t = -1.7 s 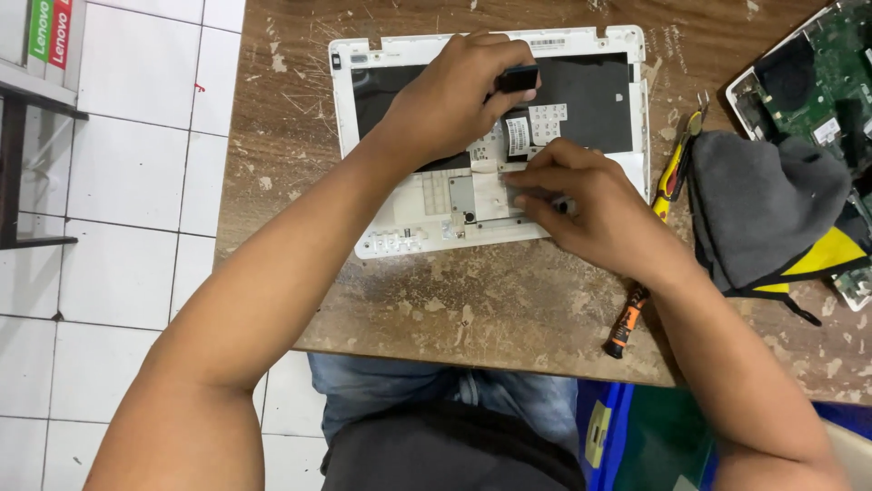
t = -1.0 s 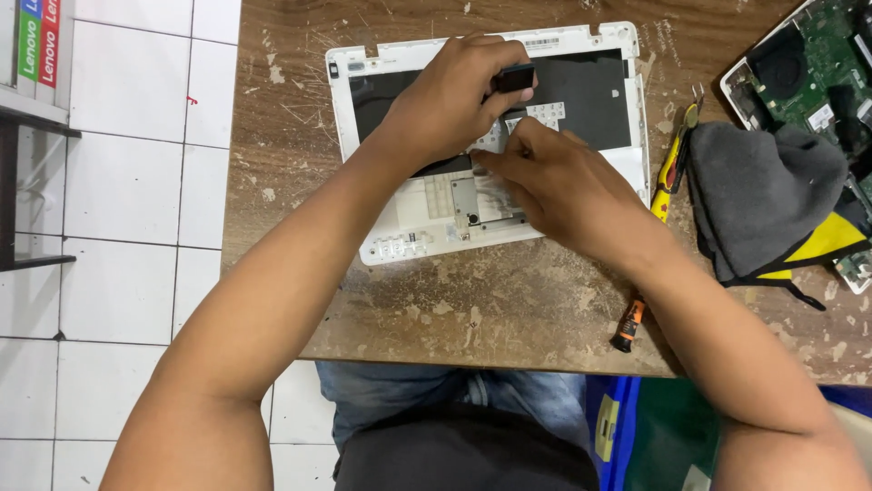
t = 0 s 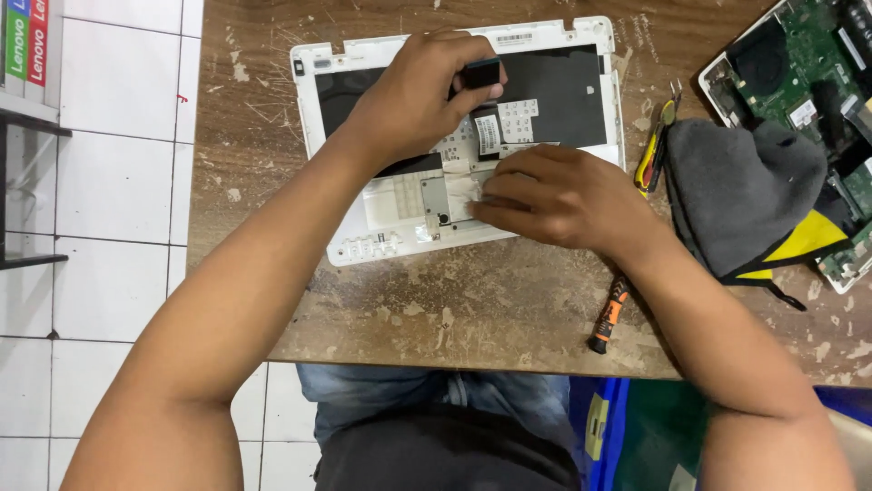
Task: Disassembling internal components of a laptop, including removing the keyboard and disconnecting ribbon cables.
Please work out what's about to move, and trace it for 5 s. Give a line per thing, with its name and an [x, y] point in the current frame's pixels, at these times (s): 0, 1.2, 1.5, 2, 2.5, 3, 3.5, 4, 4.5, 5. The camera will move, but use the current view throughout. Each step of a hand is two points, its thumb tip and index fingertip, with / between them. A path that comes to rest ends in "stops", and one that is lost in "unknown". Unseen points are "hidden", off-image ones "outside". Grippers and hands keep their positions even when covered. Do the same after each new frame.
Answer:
black tweezers: [662, 142] [662, 142] [662, 142] [659, 107] [557, 175] [527, 208] [520, 212] [522, 203] [487, 204] [483, 203]
wide black ribbon cable with blue tip: [484, 101] [501, 215] [513, 163] [485, 142] [486, 129] [495, 129] stops
left hand: [503, 88]/[501, 87] [436, 222]/[476, 240] [454, 207]/[527, 188] [496, 165]/[509, 138] [493, 158]/[497, 121] [501, 158]/[502, 122] stops
right hand: [491, 199]/[478, 205] [596, 177]/[573, 177] [683, 140]/[684, 133] [645, 133]/[652, 128] [557, 188]/[551, 165] [522, 216]/[523, 200] [514, 223]/[514, 204] [523, 221]/[491, 204] [536, 187]/[499, 197] [526, 184]/[494, 191]

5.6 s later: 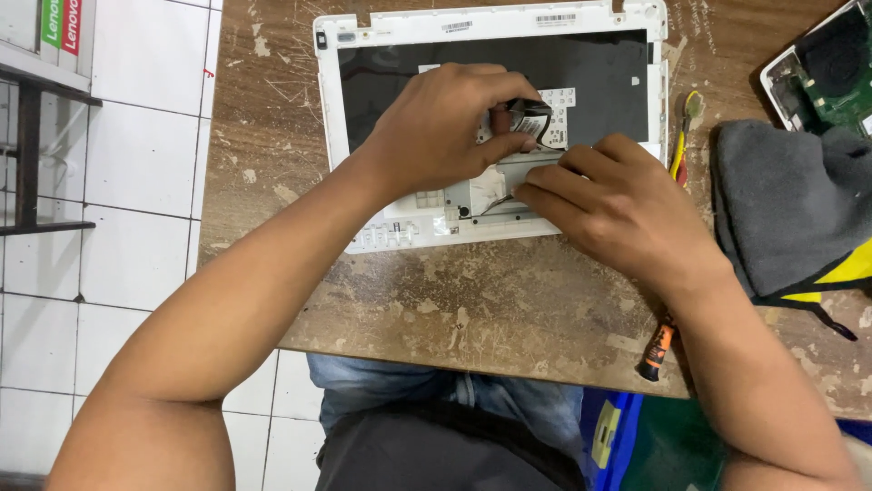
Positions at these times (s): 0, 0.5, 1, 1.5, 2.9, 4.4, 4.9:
white laptop keyboard top case: [492, 125] [492, 125] [492, 125] [492, 125] [504, 123] [508, 146] [505, 143]
black tweezers: [510, 199] [515, 192] [516, 188] [537, 179] [562, 161] [600, 219] [564, 183]
wide black ribbon cable with blue tip: [530, 115] [529, 113] [539, 101] [539, 101] [539, 101] [539, 101] [548, 144]
silver foil tape: [488, 187] [491, 183] [493, 178] [510, 168] [487, 155] [487, 132] [485, 138]
left hand: [532, 146]/[536, 109] [533, 148]/[541, 105] [483, 220]/[461, 184] [492, 189]/[468, 206] [497, 186]/[492, 169] [515, 155]/[535, 155] [507, 195]/[528, 158]
right hand: [544, 180]/[525, 186] [547, 172]/[522, 181] [546, 177]/[523, 182] [566, 177]/[542, 175] [570, 162]/[552, 158] [571, 220]/[555, 230] [576, 191]/[551, 178]

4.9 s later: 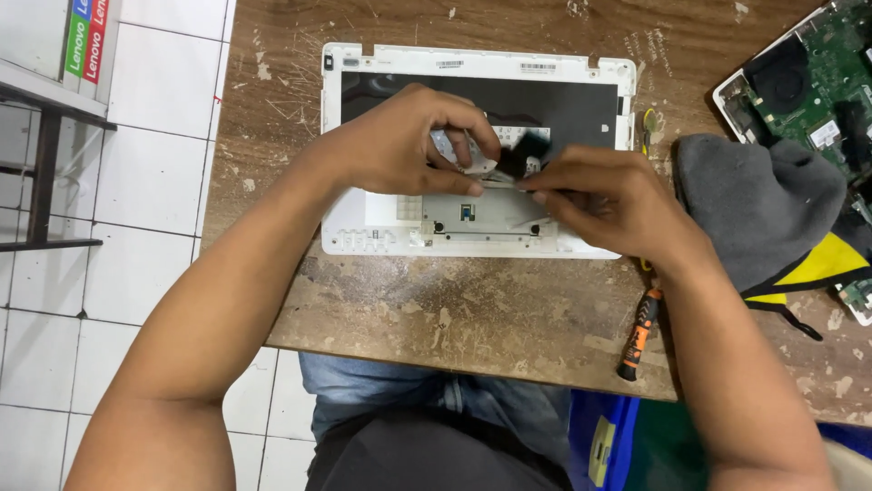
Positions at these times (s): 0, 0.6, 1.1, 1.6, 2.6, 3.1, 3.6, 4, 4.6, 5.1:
black tweezers: [531, 188] [551, 176] [550, 172] [559, 164] [581, 176] [579, 178] [555, 212] [569, 198] [555, 195] [580, 189]
wide black ribbon cable with blue tip: [519, 155] [508, 127] [497, 123] [500, 128] [534, 145] [488, 137] [494, 135] [503, 131] [520, 185] [507, 122]
silver foil tape: [456, 147] [464, 145] [459, 137] [454, 135] [479, 156] [468, 142] [467, 140] [472, 140] [467, 126] [469, 123]
left hand: [479, 199]/[497, 166] [493, 137]/[494, 140] [480, 168]/[470, 125] [478, 165]/[470, 140] [498, 159]/[527, 145] [505, 162]/[498, 137] [507, 165]/[500, 137] [504, 161]/[519, 126] [482, 197]/[437, 186] [490, 163]/[520, 161]
right hand: [542, 196]/[519, 184] [533, 175]/[520, 158] [527, 175]/[519, 159] [521, 176]/[524, 154] [549, 205]/[556, 176] [545, 186]/[564, 179] [544, 228]/[537, 215] [551, 215]/[542, 202] [546, 202]/[544, 195] [559, 201]/[555, 195]

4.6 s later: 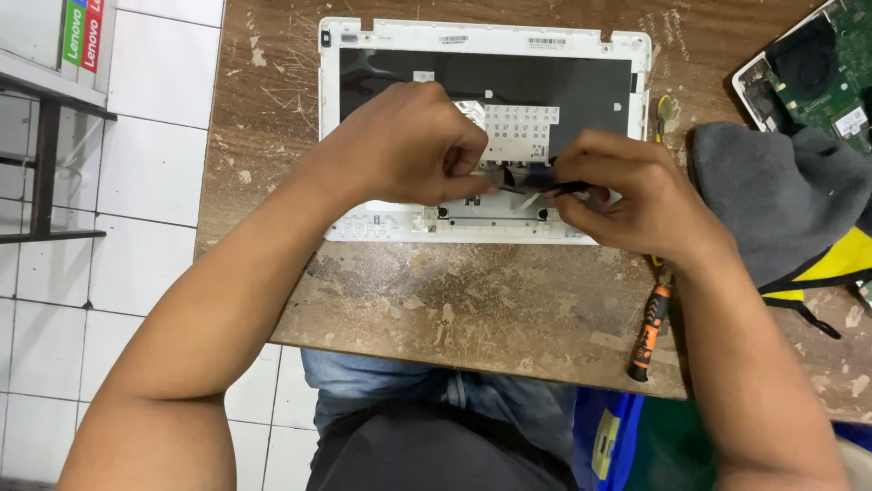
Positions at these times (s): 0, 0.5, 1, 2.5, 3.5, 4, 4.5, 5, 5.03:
black tweezers: [561, 187] [588, 181] [594, 151] [641, 118] [695, 205] [657, 151] stops
wide black ribbon cable with blue tip: [525, 176] [512, 109] [511, 103] [526, 96] [547, 88] [519, 95] [506, 99] stops
silver foil tape: [470, 115] [472, 111] [472, 111] [478, 110] [464, 139] [459, 142] [467, 143] hidden hidden
left hand: [486, 189]/[438, 178] [494, 153]/[526, 151] [483, 143]/[518, 147] [490, 164]/[506, 143] [483, 176]/[508, 143] [475, 179]/[498, 146] [479, 169]/[492, 135] [469, 177]/[482, 158] [466, 180]/[481, 158]
right hand: [552, 194]/[551, 187] [566, 193]/[562, 187] [576, 166]/[565, 142] [595, 134]/[605, 113] [653, 137]/[647, 130] [658, 130]/[650, 113] [680, 81]/[667, 81] [506, 207]/[507, 192] [506, 210]/[506, 195]

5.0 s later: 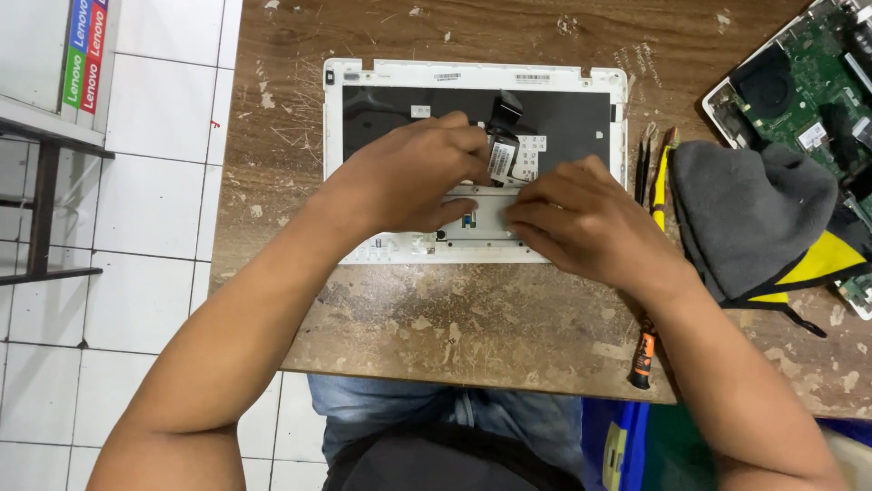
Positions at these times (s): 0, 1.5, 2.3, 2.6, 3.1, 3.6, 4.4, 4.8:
wide black ribbon cable with blue tip: [503, 136] [510, 200] [510, 200] [518, 181] [519, 139] [518, 141] [512, 140] [507, 141]
silver foil tape: hidden hidden hidden [465, 175] [459, 159] [458, 158] stops
left hand: [468, 205]/[481, 184] [473, 219]/[460, 197] [480, 219]/[463, 199] [490, 201]/[474, 182] [497, 178]/[489, 176] [496, 177]/[488, 176] [498, 173]/[493, 169] [497, 171]/[490, 169]
right hand: [509, 232]/[508, 217] [525, 231]/[527, 229] [522, 231]/[536, 228] [523, 233]/[525, 226] [518, 232]/[516, 229] [515, 240]/[520, 236] [509, 232]/[510, 239] [508, 232]/[503, 236]

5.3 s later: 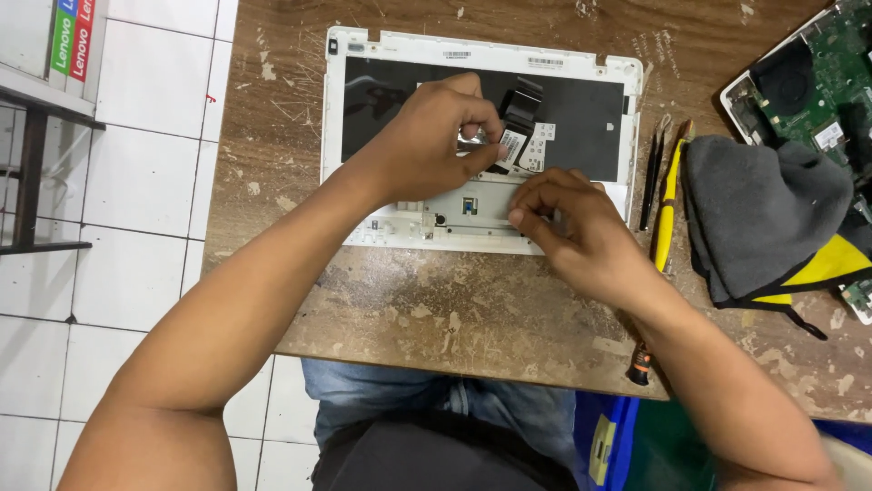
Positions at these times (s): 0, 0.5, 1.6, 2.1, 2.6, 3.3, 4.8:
wide black ribbon cable with blue tip: [518, 123] [516, 122] [507, 115] [522, 105] stops
silver foil tape: [471, 136] [471, 136] [463, 130] [486, 144] [487, 156] [484, 156] [469, 155]
left hand: [507, 153]/[497, 155] [505, 153]/[495, 155] [473, 153]/[452, 112] [474, 163]/[474, 144] [474, 165]/[478, 157] [487, 162]/[477, 153] [466, 156]/[463, 141]
right hand: [513, 221]/[506, 224] [512, 219]/[507, 223] [501, 148]/[522, 139] [508, 147]/[500, 139] [494, 161]/[498, 160] [483, 157]/[508, 145] [507, 176]/[495, 161]

